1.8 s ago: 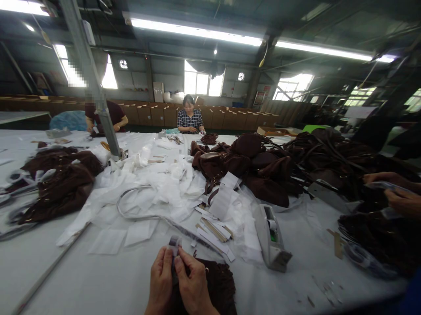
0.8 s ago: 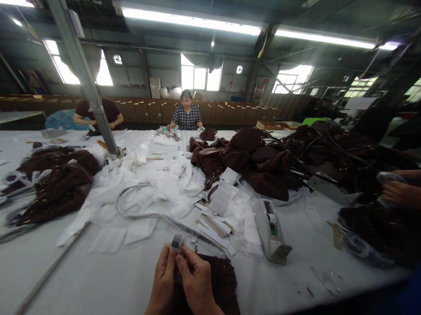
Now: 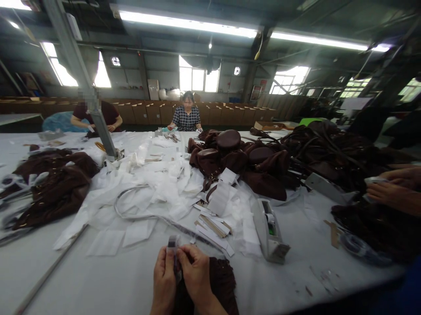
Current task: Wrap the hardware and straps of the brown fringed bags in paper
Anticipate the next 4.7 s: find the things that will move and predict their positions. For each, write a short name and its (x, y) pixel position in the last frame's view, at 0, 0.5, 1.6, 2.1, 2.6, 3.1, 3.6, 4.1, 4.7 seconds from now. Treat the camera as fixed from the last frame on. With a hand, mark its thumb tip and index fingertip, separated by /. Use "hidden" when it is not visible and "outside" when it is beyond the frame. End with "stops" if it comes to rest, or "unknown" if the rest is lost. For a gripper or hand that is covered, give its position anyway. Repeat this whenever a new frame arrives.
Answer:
short wrapped strap with buckle: (173, 250) (176, 253) (181, 261) (182, 261) (183, 261) (184, 259) (182, 258) (171, 257) (171, 249)
piece of clear tape: hidden hidden hidden (280, 242) (291, 276) (185, 259) (183, 254) hidden hidden
left hand: (173, 248)/(175, 248) (177, 250)/(179, 250) (179, 257)/(184, 259) unknown
right hand: (179, 248)/(178, 254) (179, 249)/(176, 258) (296, 237)/(288, 237) (286, 239)/(284, 246) (289, 269)/(289, 281) (189, 265)/(188, 274) (184, 255)/(187, 266) (204, 240)/(200, 234) (177, 248)/(171, 249)

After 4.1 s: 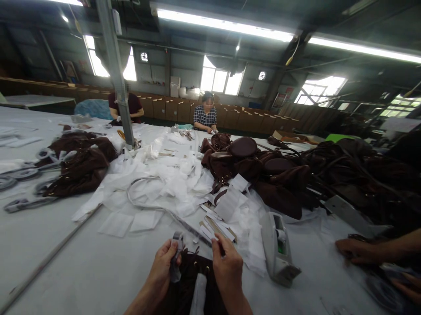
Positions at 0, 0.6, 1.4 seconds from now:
short wrapped strap with buckle: (176, 252) (177, 244) (164, 255)
left hand: (180, 239)/(182, 245) (181, 239)/(182, 240) (164, 248)/(167, 239)
right hand: (210, 242)/(207, 235) (184, 245)/(177, 244) (162, 291)/(168, 255)

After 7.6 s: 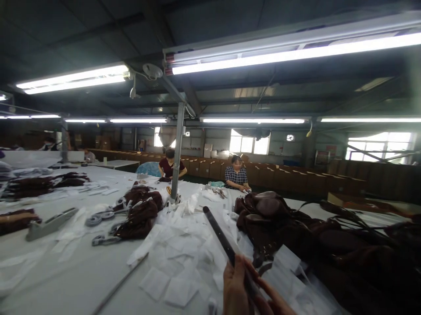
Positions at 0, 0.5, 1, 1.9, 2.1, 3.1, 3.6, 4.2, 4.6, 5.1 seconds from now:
long paper-wrapped strap: (227, 248) (249, 308) (247, 283) (243, 307) (244, 312) (255, 302) (257, 303) (234, 293) (253, 307) (256, 276)
left hand: (237, 252)/(244, 265) (226, 305)/(231, 282) (232, 245)/(224, 268) (240, 293)/(241, 296) (241, 298)/(244, 303) (251, 283)/(251, 287) (259, 288)/(257, 290) (219, 249)/(223, 268) (262, 302)/(256, 301) (270, 274)/(264, 270)

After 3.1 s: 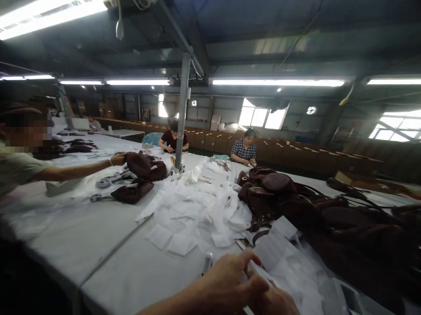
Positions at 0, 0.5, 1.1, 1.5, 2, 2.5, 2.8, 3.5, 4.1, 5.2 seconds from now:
long paper-wrapped strap: (258, 274) (259, 272) (234, 260) (254, 275) (263, 252) (302, 210) (289, 223) (289, 213) (284, 236) (297, 239)
left hand: (256, 257)/(254, 257) (265, 263)/(261, 262) (223, 219)/(225, 235) (267, 275)/(259, 271) (284, 255)/(275, 248) (323, 203)/(306, 201) (303, 209)/(292, 211) (284, 185)/(286, 198) (296, 220)/(285, 223) (312, 233)/(301, 232)

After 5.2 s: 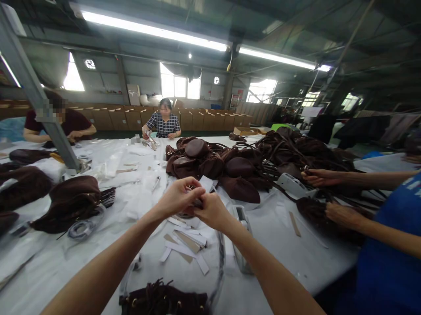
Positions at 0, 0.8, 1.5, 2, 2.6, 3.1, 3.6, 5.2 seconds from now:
long paper-wrapped strap: (195, 200) (181, 226) (183, 230) (181, 246) (161, 262) (156, 262) (159, 263) (183, 272)
tan and white cardboard strip: hidden hidden hidden hidden hidden (175, 216) (182, 218) (183, 280)
right hand: (186, 210)/(190, 207) (184, 226)/(185, 231) (185, 230)/(187, 233) (186, 249)/(189, 243) (183, 245)/(181, 236) (175, 223)/(175, 222) (187, 216)/(186, 224) (177, 272)/(173, 279)

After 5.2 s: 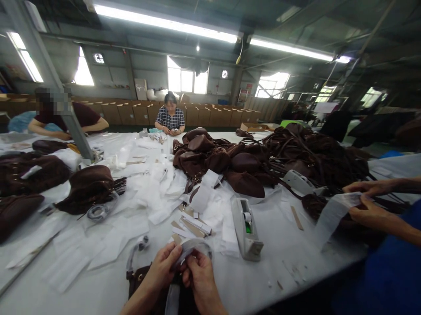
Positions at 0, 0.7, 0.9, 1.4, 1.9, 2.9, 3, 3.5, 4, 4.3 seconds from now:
long paper-wrapped strap: (191, 251) (184, 261) (183, 265) (188, 259) (186, 260) (183, 262) (184, 263) (184, 262) (187, 263) (184, 260)
tan and white cardboard strip: (191, 257) (189, 281) (191, 285) (189, 268) (189, 244) (186, 254) (187, 255) (186, 249) (191, 260) (185, 254)
right hand: (186, 250)/(182, 257) (187, 269)/(187, 245) (183, 271)/(182, 254) (194, 269)/(185, 266) (189, 247)/(191, 247) (188, 266)/(186, 259) (188, 266)/(186, 260) (190, 265)/(186, 255) (191, 251)/(189, 257) (191, 253)/(188, 261)

